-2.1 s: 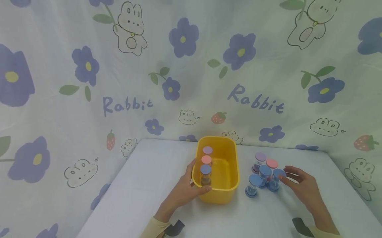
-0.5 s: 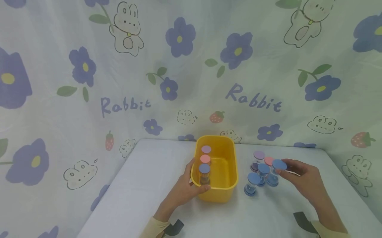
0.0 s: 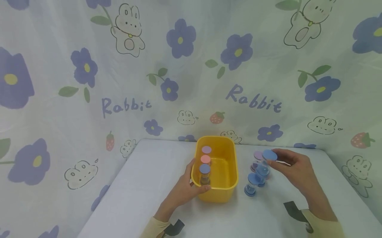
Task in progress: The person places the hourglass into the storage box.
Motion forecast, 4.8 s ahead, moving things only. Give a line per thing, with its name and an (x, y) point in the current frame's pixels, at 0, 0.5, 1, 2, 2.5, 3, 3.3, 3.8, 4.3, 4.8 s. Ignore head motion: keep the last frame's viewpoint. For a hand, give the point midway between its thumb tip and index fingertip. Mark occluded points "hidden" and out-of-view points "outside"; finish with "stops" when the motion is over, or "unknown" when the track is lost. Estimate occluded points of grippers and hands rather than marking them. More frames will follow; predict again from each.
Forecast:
blue hourglass: (266, 164) (255, 156) (240, 147) (222, 144) (219, 145) (216, 145) (216, 149) (216, 153) (216, 157) (216, 158)
right hand: (265, 157) (253, 147) (236, 140) (216, 137) (213, 142) (209, 142) (209, 146) (209, 149) stops

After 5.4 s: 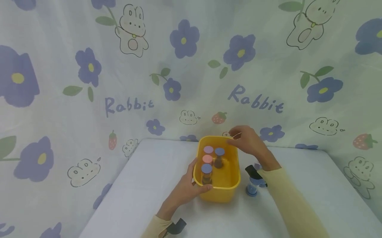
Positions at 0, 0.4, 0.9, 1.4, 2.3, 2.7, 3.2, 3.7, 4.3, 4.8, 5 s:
pink hourglass: (271, 167) (271, 167) (271, 167) (271, 167) (271, 167) (271, 167) (271, 167) (271, 167) (279, 163) (281, 158) (282, 157)
right hand: (223, 138) (237, 147) (255, 157) (261, 164) (270, 164) (271, 165) (269, 165) (269, 164) (277, 157) (280, 152) (281, 151)

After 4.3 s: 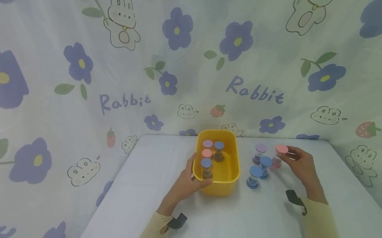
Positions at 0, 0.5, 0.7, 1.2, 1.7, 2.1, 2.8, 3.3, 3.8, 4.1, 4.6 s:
pink hourglass: (279, 156) (281, 152) (282, 150) (274, 149) (252, 146) (237, 145) (227, 142) (221, 140) (218, 145) (216, 149) (215, 153)
right hand: (278, 150) (281, 144) (281, 143) (273, 141) (249, 137) (232, 137) (221, 133) (214, 132) (210, 139) (209, 144) (209, 151)

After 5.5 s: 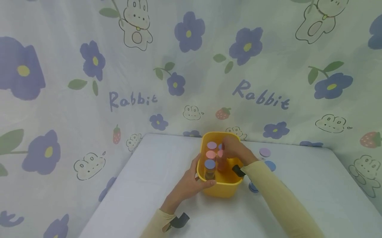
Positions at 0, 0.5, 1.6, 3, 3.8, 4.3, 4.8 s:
right hand: (215, 159) (214, 160) (227, 140) (266, 156) (267, 165) (265, 166) (264, 167)

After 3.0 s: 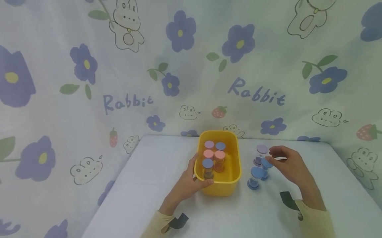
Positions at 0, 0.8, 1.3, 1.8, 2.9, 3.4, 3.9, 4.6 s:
blue hourglass: (266, 169) (266, 169) (265, 168) (265, 168) (270, 160) (274, 154) (266, 148) (244, 145)
right hand: (262, 153) (264, 162) (262, 163) (261, 164) (266, 154) (272, 145) (264, 138) (238, 134)

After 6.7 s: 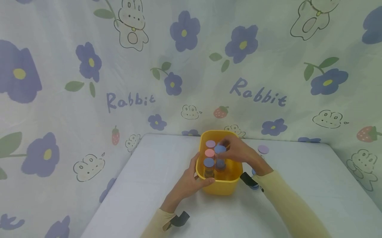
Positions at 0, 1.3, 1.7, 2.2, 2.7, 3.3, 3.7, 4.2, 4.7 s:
blue hourglass: (221, 157) (220, 165) (220, 168) (221, 170) stops
right hand: (211, 152) (211, 163) (212, 166) (212, 168) (211, 168) (219, 156) (240, 152) (260, 153) (269, 154)

